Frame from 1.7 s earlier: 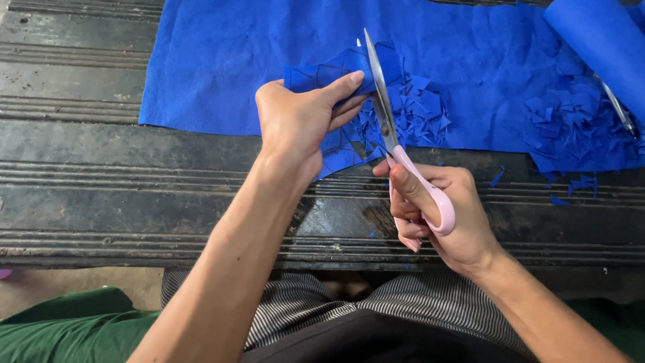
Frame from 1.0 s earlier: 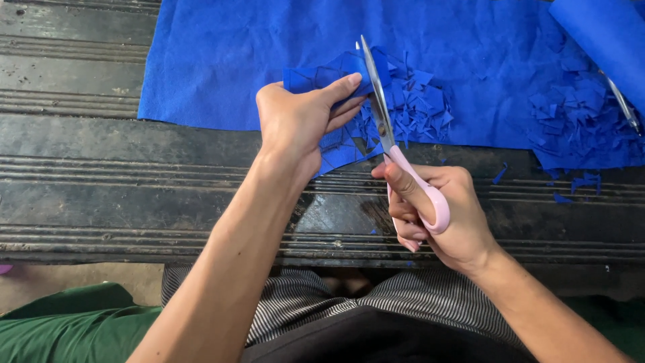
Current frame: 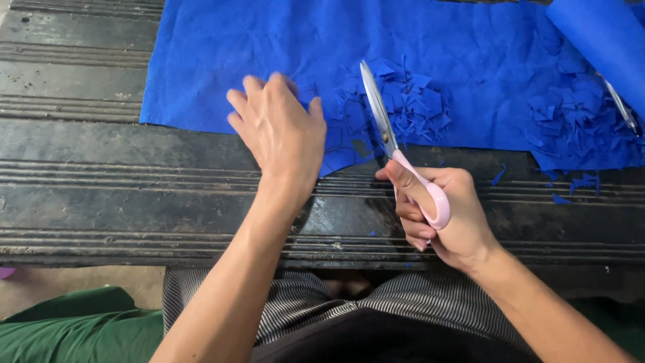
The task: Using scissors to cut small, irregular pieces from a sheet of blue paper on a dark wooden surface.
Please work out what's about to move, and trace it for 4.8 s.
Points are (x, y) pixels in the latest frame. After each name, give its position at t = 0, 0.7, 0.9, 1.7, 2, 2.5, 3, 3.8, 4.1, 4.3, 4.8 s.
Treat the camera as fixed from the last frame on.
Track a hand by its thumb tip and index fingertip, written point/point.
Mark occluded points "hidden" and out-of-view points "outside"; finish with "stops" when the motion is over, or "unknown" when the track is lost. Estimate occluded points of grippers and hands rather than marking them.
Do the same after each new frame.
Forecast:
marked blue paper strip: (287, 99) (263, 121) stops
small blue paper piece: (350, 104) (350, 104) (350, 109) (348, 102) (345, 98) (356, 80) (364, 75) (370, 75) (371, 77) (371, 76) (342, 84)
left hand: (313, 99)/(294, 98) (356, 126)/(348, 107) (356, 127)/(348, 109) (346, 103)/(349, 90) (348, 98)/(339, 83) (362, 74)/(339, 82) (366, 71)/(344, 80) (374, 69)/(364, 85) (375, 72)/(360, 87) (374, 72)/(354, 82) (349, 80)/(346, 81)
right hand: (389, 167)/(376, 183) (385, 167)/(378, 182) (374, 166)/(385, 188) (373, 169)/(374, 163) (375, 170)/(376, 190) (396, 174)/(371, 172) (390, 171)/(363, 171) (408, 169)/(371, 176) (403, 170)/(371, 180) (399, 172)/(372, 182) (402, 172)/(374, 175)

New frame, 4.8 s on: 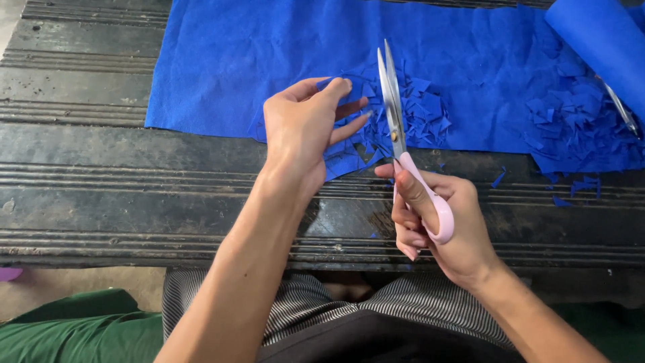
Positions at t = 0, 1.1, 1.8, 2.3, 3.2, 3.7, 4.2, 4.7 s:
pink-handled scissors: (399, 144) (388, 149) stops
small blue paper piece: (341, 87) (356, 75) (359, 75) (359, 73) (352, 77) (354, 83) (357, 85) (359, 86)
left hand: (348, 83)/(345, 84) (366, 86)/(358, 92) (371, 85)/(365, 93) (369, 80)/(368, 90) (355, 83)/(357, 92) (360, 84)/(363, 97) (365, 88)/(367, 101) (368, 87)/(370, 100)
right hand: (400, 173)/(373, 177) (396, 182)/(362, 179) (399, 181)/(364, 185) (395, 185)/(367, 187) (387, 189)/(369, 187) (385, 189)/(361, 182) (388, 188)/(363, 182) (387, 188)/(368, 190)

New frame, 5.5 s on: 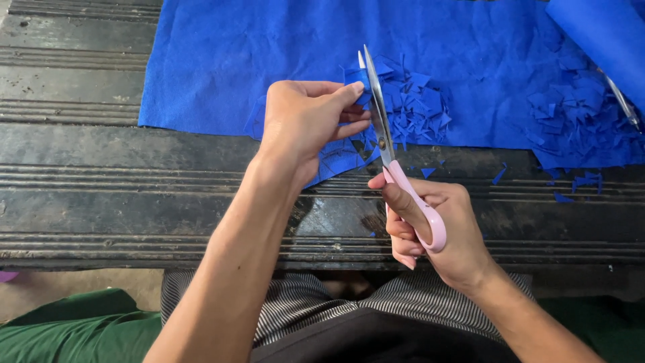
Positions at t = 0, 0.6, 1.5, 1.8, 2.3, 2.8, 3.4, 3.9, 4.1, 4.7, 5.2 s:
pink-handled scissors: (387, 152) (402, 143) (390, 152) (388, 150) (391, 148) stops
small blue paper piece: (357, 83) (349, 79) (357, 65) (360, 78) (364, 77) (366, 76) (365, 78) (363, 62) (365, 66) (379, 71) (377, 73)
left hand: (363, 86)/(366, 96) (353, 84)/(355, 91) (354, 77)/(349, 70) (363, 82)/(357, 78) (369, 79)/(360, 82) (370, 79)/(363, 81) (369, 78)/(364, 80) (362, 67)/(356, 66) (361, 66)/(356, 67) (373, 72)/(370, 75) (372, 74)/(370, 76)
right hand: (383, 189)/(369, 196) (400, 178)/(374, 175) (392, 189)/(363, 181) (390, 189)/(363, 177) (399, 184)/(365, 174) (409, 185)/(372, 186) (403, 184)/(375, 186) (411, 186)/(366, 185) (406, 189)/(369, 185) (415, 183)/(369, 179) (410, 185)/(369, 178)

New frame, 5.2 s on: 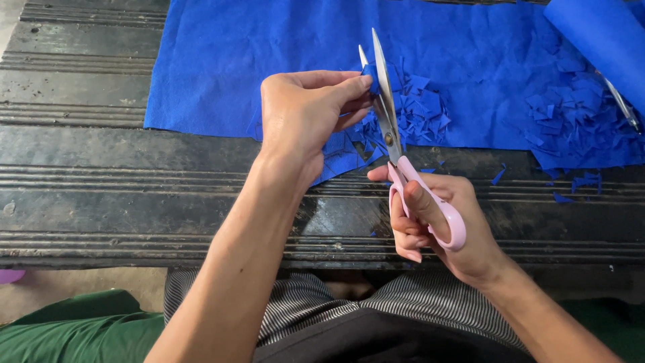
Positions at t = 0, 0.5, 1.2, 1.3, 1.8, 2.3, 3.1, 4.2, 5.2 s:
pink-handled scissors: (394, 149) (395, 150) (395, 149) (395, 149) (437, 53) (440, 58) (435, 56) (394, 138) (400, 138)
small blue paper piece: (376, 78) (375, 79) (376, 80) (367, 72) (390, 77) (373, 78) (378, 96) (361, 60) (364, 62)
left hand: (371, 79)/(369, 81) (372, 80)/(369, 82) (372, 79)/(368, 81) (360, 74)/(357, 72) (378, 84)/(376, 82) (363, 76)/(366, 90) (375, 90)/(375, 97) (372, 62)/(359, 66) (375, 64)/(363, 72)
right hand: (407, 186)/(369, 180) (408, 186)/(372, 185) (406, 187)/(374, 186) (408, 185)/(368, 183) (387, 94)/(405, 64) (382, 103)/(402, 72) (392, 107)/(412, 72) (406, 181)/(366, 164) (418, 184)/(370, 167)

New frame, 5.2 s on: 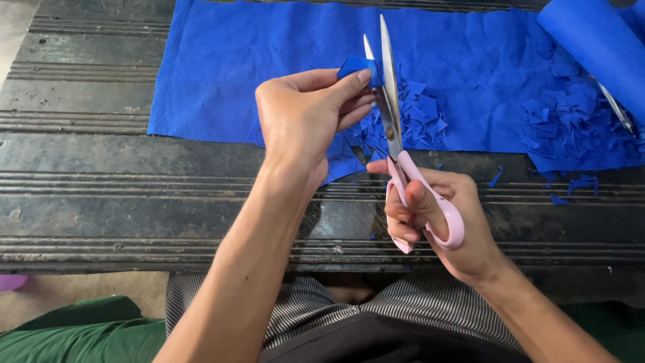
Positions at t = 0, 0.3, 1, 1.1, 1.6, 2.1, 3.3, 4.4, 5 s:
pink-handled scissors: (395, 143) (396, 143) (395, 144) (395, 144) (395, 149) (395, 151) (406, 136) (397, 138) (401, 140)
marked blue paper strip: (257, 129) (257, 129) (257, 129) (257, 129) (257, 129) (257, 129) (286, 119) (358, 61) (369, 68)
small blue paper piece: (360, 71) (360, 71) (360, 72) (361, 72) (359, 78) (358, 84) hidden hidden hidden
left hand: (371, 72)/(359, 80) (372, 72)/(363, 80) (373, 74)/(363, 80) (373, 74)/(361, 80) (370, 80)/(348, 81) (366, 86)/(344, 87) (259, 138)/(260, 114) (373, 69)/(370, 79) (382, 77)/(377, 85)
right hand: (413, 187)/(367, 171) (412, 186)/(369, 171) (405, 182)/(376, 180) (405, 181)/(376, 181) (401, 185)/(379, 185) (397, 189)/(379, 189) (388, 175)/(383, 169) (389, 169)/(365, 163) (397, 170)/(371, 171)

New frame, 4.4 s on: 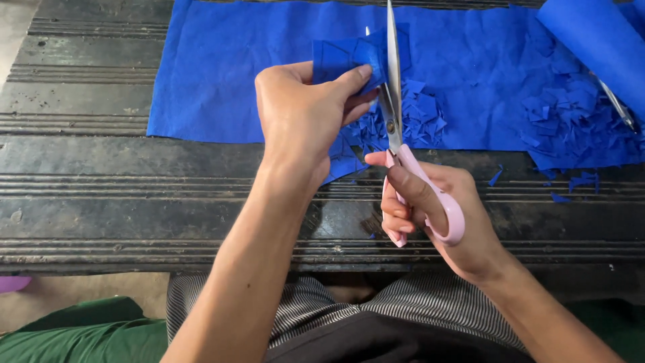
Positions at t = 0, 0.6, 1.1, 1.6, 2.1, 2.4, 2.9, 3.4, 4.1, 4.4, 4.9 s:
pink-handled scissors: (396, 137) (400, 139) (400, 140) (397, 142) (395, 146) (395, 148) (395, 152) (377, 175) (383, 170) (388, 166) (388, 165)
marked blue paper strip: (353, 61) (363, 67) (363, 65) (359, 68) (354, 78) (355, 83) (352, 89) (333, 129) (322, 127) hidden hidden
second small blue paper piece: hidden hidden hidden hidden hidden hidden hidden hidden hidden (347, 134) (339, 100)
left hand: (371, 68)/(368, 78) (380, 76)/(375, 83) (377, 76)/(372, 82) (375, 79)/(371, 82) (371, 68)/(364, 81) (368, 76)/(361, 88) (367, 80)/(360, 93) (353, 119)/(344, 118) (315, 126)/(322, 125) (354, 144)/(346, 122) (342, 103)/(341, 92)
right hand: (388, 168)/(364, 162) (395, 169)/(370, 170) (391, 170)/(374, 177) (390, 174)/(373, 183) (383, 181)/(374, 188) (395, 185)/(373, 180) (393, 187)/(379, 191) (376, 197)/(366, 217) (373, 205)/(371, 208) (373, 204)/(370, 200) (369, 205)/(369, 197)

